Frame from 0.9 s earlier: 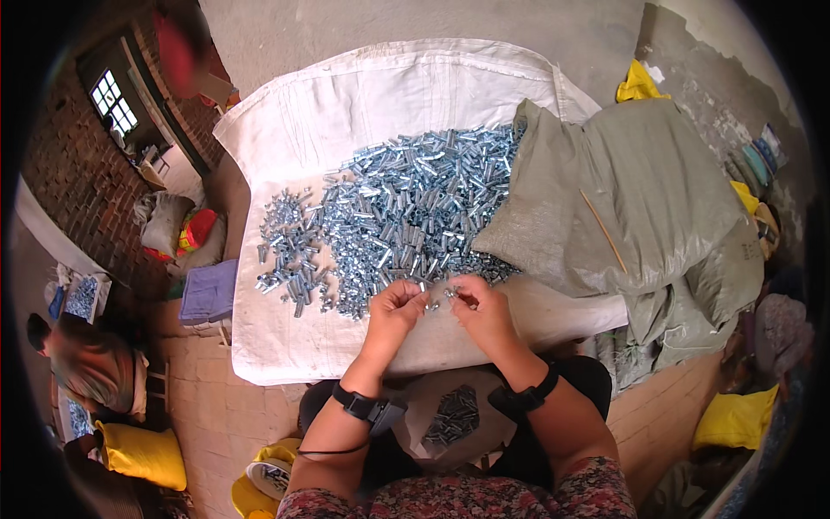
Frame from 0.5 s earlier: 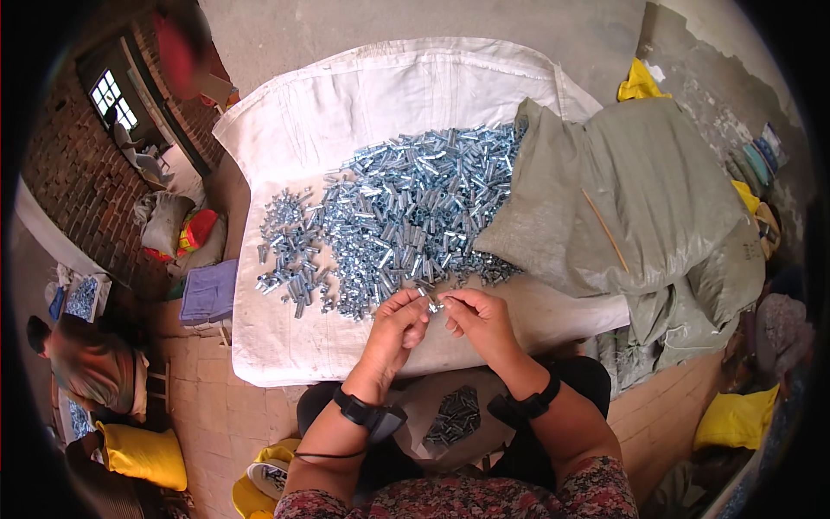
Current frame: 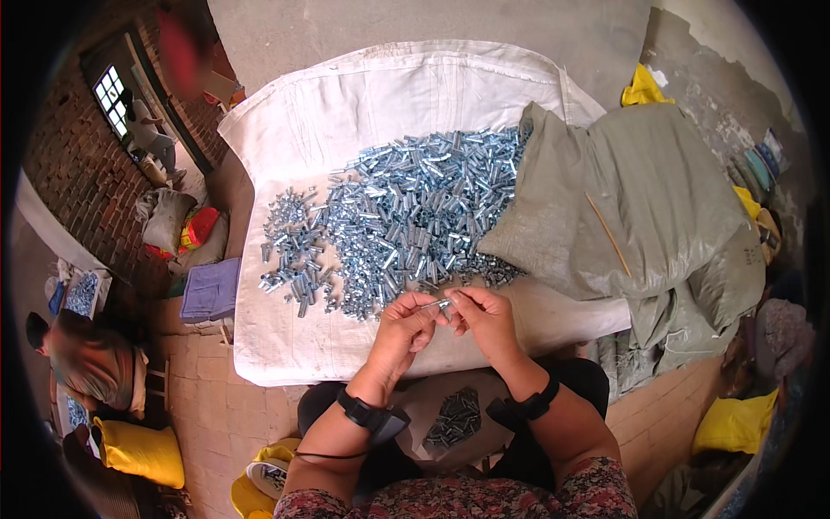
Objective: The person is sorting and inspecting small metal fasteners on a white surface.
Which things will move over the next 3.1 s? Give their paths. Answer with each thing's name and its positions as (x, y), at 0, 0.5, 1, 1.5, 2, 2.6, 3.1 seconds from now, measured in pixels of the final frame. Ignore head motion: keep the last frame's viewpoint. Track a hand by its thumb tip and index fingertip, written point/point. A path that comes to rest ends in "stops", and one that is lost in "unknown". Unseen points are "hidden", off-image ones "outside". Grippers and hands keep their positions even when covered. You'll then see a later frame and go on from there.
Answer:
left hand: (433, 307)/(437, 303) (434, 305)/(439, 308) (433, 307)/(439, 310) (429, 320)/(427, 319) (449, 329)/(448, 321) (414, 300)/(413, 289) (426, 295)/(417, 291)
right hand: (454, 296)/(445, 292) (452, 298)/(454, 300) (450, 300)/(461, 308) (436, 331)/(443, 334) (463, 310)/(463, 308) (441, 311)/(446, 304) (450, 306)/(456, 300)

